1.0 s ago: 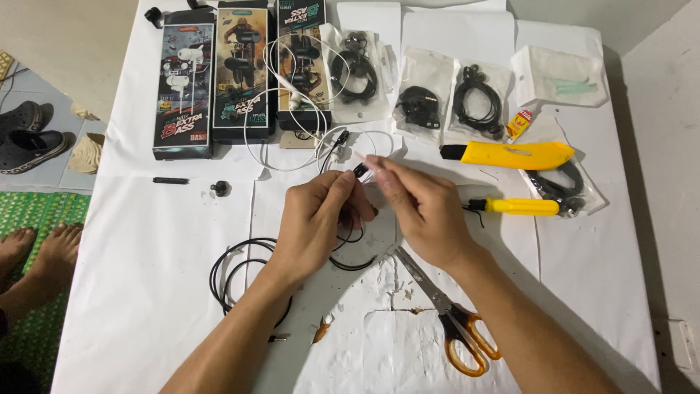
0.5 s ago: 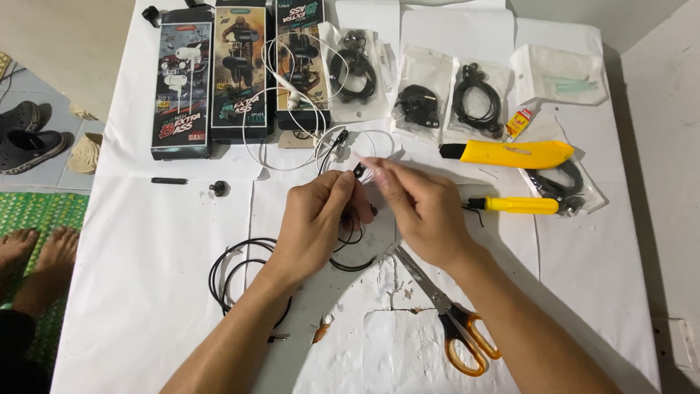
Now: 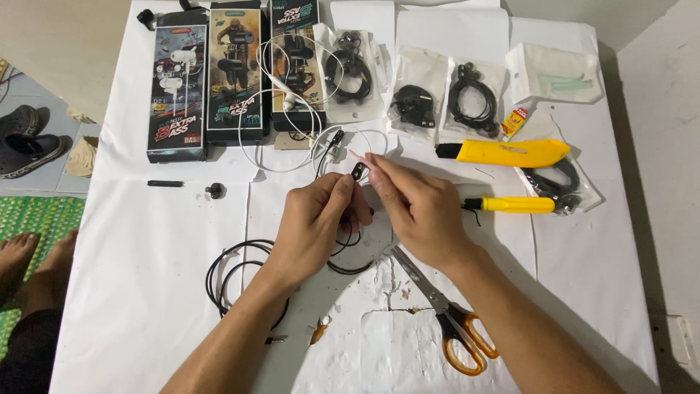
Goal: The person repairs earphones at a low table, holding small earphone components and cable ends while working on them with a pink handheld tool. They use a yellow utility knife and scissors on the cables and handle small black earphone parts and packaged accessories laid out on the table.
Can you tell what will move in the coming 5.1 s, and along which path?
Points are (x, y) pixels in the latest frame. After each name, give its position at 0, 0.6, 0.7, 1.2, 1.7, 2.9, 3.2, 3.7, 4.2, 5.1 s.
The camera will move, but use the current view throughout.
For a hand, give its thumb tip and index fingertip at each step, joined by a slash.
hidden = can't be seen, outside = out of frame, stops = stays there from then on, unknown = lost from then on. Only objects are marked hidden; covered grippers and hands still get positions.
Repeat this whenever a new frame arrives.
black wired earphones with inline control: (359, 172) (378, 176) (376, 173) (369, 168) (370, 169) (365, 170) (366, 169) (361, 169) (359, 175) (359, 178)
pink handheld tool: (369, 163) (413, 161) (419, 156) (400, 167) (384, 164) (372, 164) (375, 161) (371, 165) (367, 169) (363, 171)
yellow-handled screwdriver: (506, 204) (503, 225) (500, 239) (491, 247) stops
left hand: (348, 178)/(368, 213) (369, 189)/(386, 210) (367, 187)/(385, 206) (362, 182)/(383, 200) (363, 184)/(382, 201) (366, 186)/(380, 202) (366, 186)/(380, 199) (364, 184)/(377, 196) (364, 188)/(372, 204) (354, 189)/(371, 208)
right hand: (376, 175)/(366, 155) (389, 171)/(377, 159) (399, 171)/(389, 159) (373, 180)/(367, 177) (393, 168)/(377, 192) (377, 174)/(364, 160) (384, 167)/(365, 157) (388, 168)/(367, 174) (386, 175)/(371, 184) (379, 177)/(361, 177)

